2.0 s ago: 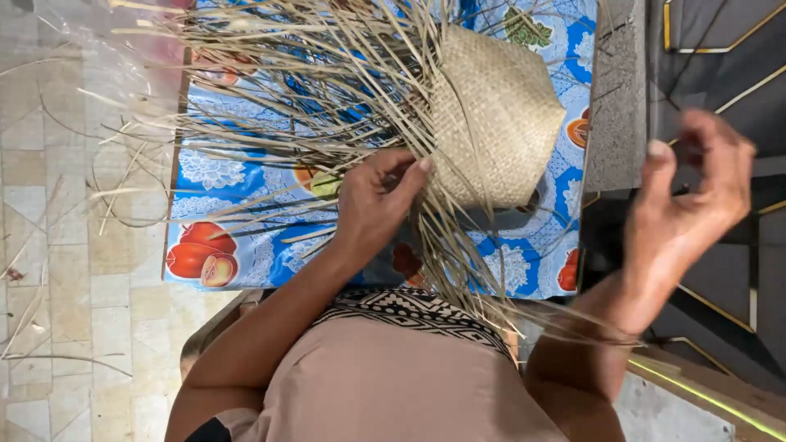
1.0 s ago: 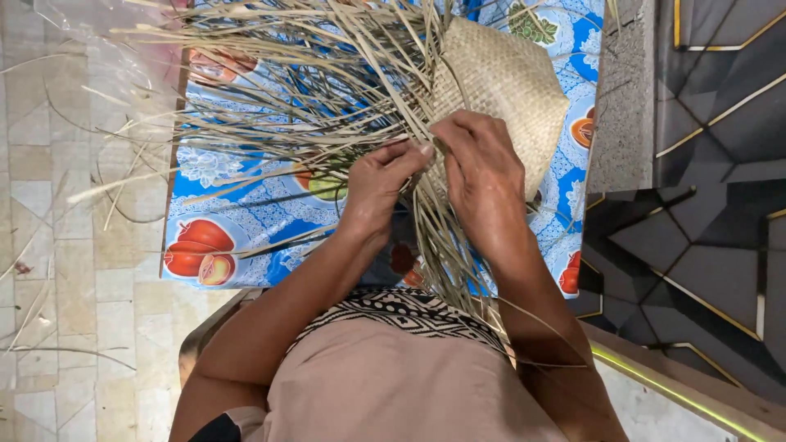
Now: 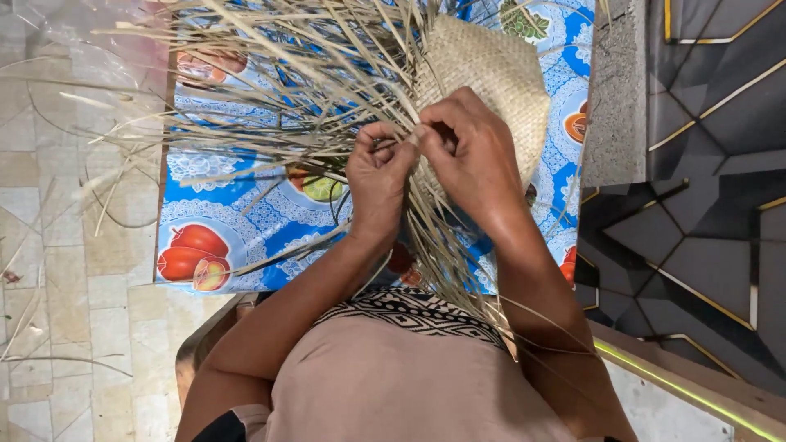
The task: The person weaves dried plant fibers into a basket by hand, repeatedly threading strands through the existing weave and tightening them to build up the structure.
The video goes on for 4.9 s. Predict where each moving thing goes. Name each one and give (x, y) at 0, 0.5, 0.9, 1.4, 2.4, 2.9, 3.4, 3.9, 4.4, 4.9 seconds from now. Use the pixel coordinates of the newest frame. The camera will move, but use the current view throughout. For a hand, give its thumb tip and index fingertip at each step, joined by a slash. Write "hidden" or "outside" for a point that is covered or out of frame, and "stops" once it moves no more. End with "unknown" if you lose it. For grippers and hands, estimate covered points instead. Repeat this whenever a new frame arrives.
partly woven straw basket: (458, 93) (446, 112) (456, 107) (459, 109) (452, 106) (439, 112) (448, 98) (457, 96) (456, 99) (453, 94)
left hand: (414, 140)/(395, 132) (393, 135)/(384, 141) (372, 244)/(388, 234) (406, 156)/(398, 177) (392, 165)/(405, 165) (389, 162)/(398, 158) (385, 168)/(394, 154) (404, 163)/(407, 154) (399, 155)/(405, 153) (405, 151)/(402, 145)
right hand: (421, 128)/(422, 129) (302, 277)/(291, 262) (461, 181)/(461, 134) (454, 213)/(455, 138) (394, 168)/(390, 166) (507, 78)/(492, 22) (392, 142)/(389, 136) (395, 131)/(388, 131) (402, 165)/(386, 158) (400, 152)/(391, 141)

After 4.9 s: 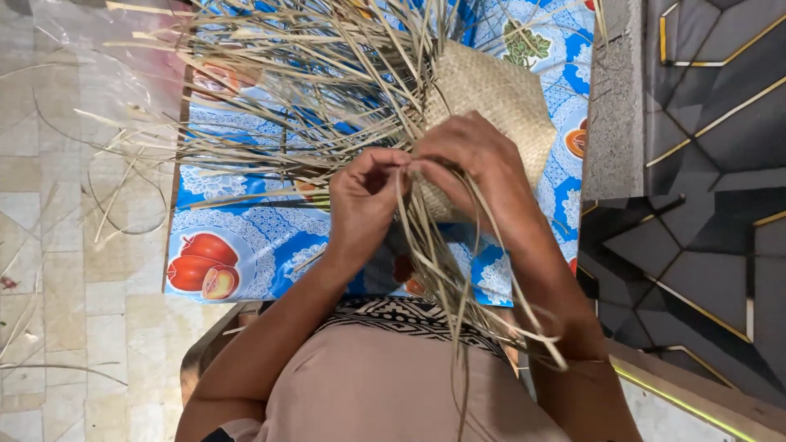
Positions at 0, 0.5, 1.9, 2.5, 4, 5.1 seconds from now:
partly woven straw basket: (467, 113) (476, 119) (470, 130) (467, 126) (457, 121) (479, 152)
left hand: (419, 166)/(416, 160) (431, 173)/(431, 177) (420, 183)/(415, 198) (414, 174)/(415, 167) (238, 108)/(236, 120) (446, 201)/(425, 208)
right hand: (416, 167)/(406, 157) (437, 158)/(414, 153) (353, 102)/(317, 93) (411, 161)/(407, 153) (603, 180)/(640, 162) (548, 203)/(562, 151)

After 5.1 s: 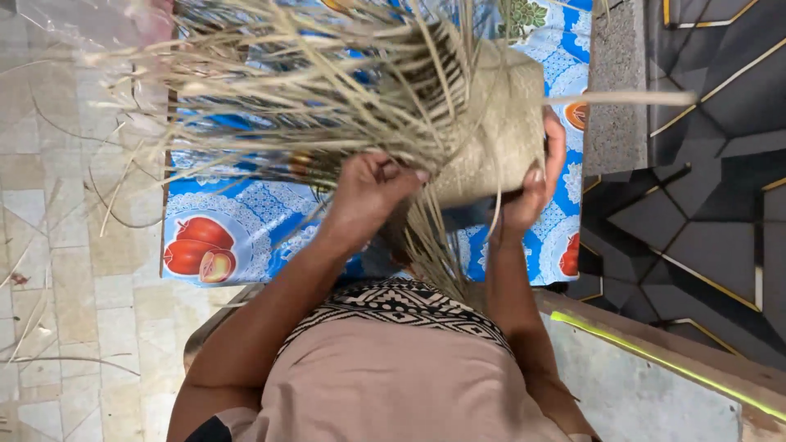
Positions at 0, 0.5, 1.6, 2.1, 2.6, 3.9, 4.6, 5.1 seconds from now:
partly woven straw basket: (467, 120) (419, 91) (413, 90) (402, 86) (402, 86) (401, 84) (400, 82) (397, 76)
left hand: (435, 173)/(414, 181) (404, 164)/(390, 155) (383, 147)/(360, 129) (335, 224)/(330, 229) (347, 145)/(351, 149) (349, 165)/(351, 151) (352, 156)/(360, 153) (347, 152)/(344, 146)
right hand: (539, 171)/(553, 116) (393, 170)/(381, 164) (284, 290)/(265, 289) (400, 174)/(387, 162) (396, 177)/(379, 155) (353, 146)/(339, 144) (359, 190)/(350, 177) (340, 145)/(331, 133)

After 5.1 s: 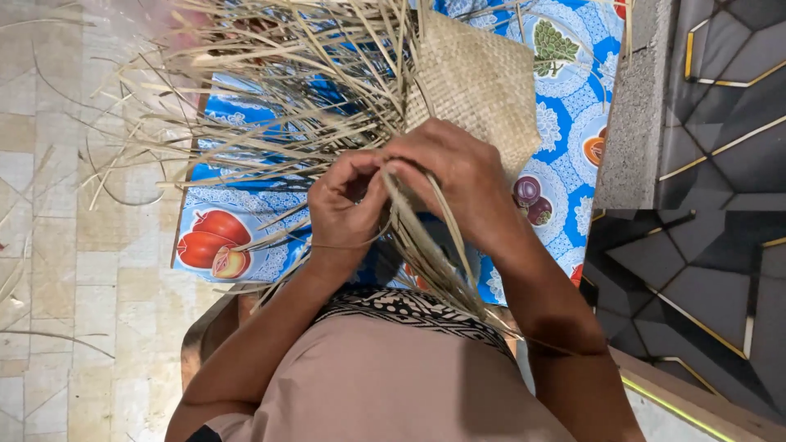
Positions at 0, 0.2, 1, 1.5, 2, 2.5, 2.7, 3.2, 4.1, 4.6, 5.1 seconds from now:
partly woven straw basket: (452, 101) (446, 107) (449, 103) (448, 108) (446, 103) (449, 106) (449, 106) (453, 115) (463, 114) (468, 111) (470, 107)
left hand: (389, 167)/(386, 160) (389, 164)/(387, 155) (396, 164)/(390, 157) (402, 164)/(402, 164) (397, 166)/(391, 160) (394, 163)/(386, 166) (389, 172)/(386, 151) (350, 98)/(341, 96) (422, 165)/(393, 208) (413, 154)/(396, 153) (408, 154)/(401, 146)
right hand: (389, 161)/(381, 149) (402, 206)/(390, 194) (403, 168)/(390, 162) (406, 187)/(402, 180) (395, 139)/(399, 129) (407, 162)/(403, 158) (410, 212)/(394, 170) (422, 266)/(417, 243) (494, 160)/(482, 149) (466, 111)/(483, 93) (414, 142)/(415, 133)

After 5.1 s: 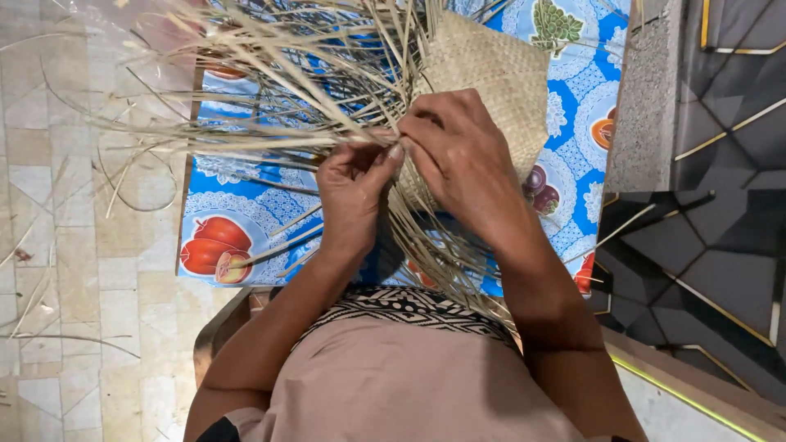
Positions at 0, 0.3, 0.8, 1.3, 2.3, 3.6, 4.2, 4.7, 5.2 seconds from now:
partly woven straw basket: (459, 98) (463, 99) (457, 115) (455, 110) (459, 108) (461, 106) (457, 109) stops
left hand: (400, 151)/(391, 143) (402, 158)/(378, 143) (403, 142)/(389, 129) (381, 213)/(382, 190) (382, 177)/(401, 165) (398, 161)/(400, 156) (400, 163)/(401, 174) (403, 165)/(402, 162) (397, 160)/(382, 189)
right hand: (403, 139)/(403, 129) (396, 136)/(419, 140) (271, 319)/(271, 320) (449, 185)/(434, 146) (397, 143)/(391, 146) (404, 141)/(395, 131) (422, 188)/(402, 192) (401, 144)/(402, 139) (426, 201)/(406, 191)

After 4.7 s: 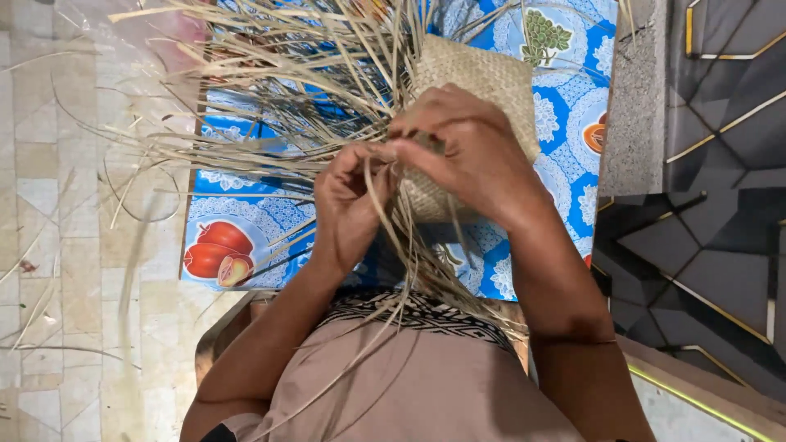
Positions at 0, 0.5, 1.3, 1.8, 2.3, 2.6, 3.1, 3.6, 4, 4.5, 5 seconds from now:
partly woven straw basket: (452, 113) (447, 115) (446, 114) (446, 117) (444, 111) (451, 111) (454, 114) (475, 141) (460, 153) (483, 132) (480, 94)
left hand: (398, 165)/(397, 162) (394, 162)/(380, 190) (393, 165)/(390, 163) (397, 143)/(379, 158) (363, 115)/(363, 125) (409, 163)/(401, 180) (437, 185)/(434, 172) (437, 205)/(449, 187) (426, 211)/(417, 219) (470, 206)/(475, 181) (443, 171)/(450, 164)
right hand: (396, 144)/(397, 140) (422, 200)/(402, 191) (396, 170)/(397, 154) (380, 269)/(392, 249) (586, 150)/(619, 143) (598, 123)/(598, 124) (436, 227)/(434, 219) (448, 233)/(431, 209) outside/(504, 18) (603, 104)/(550, 94) (580, 95)/(572, 107)

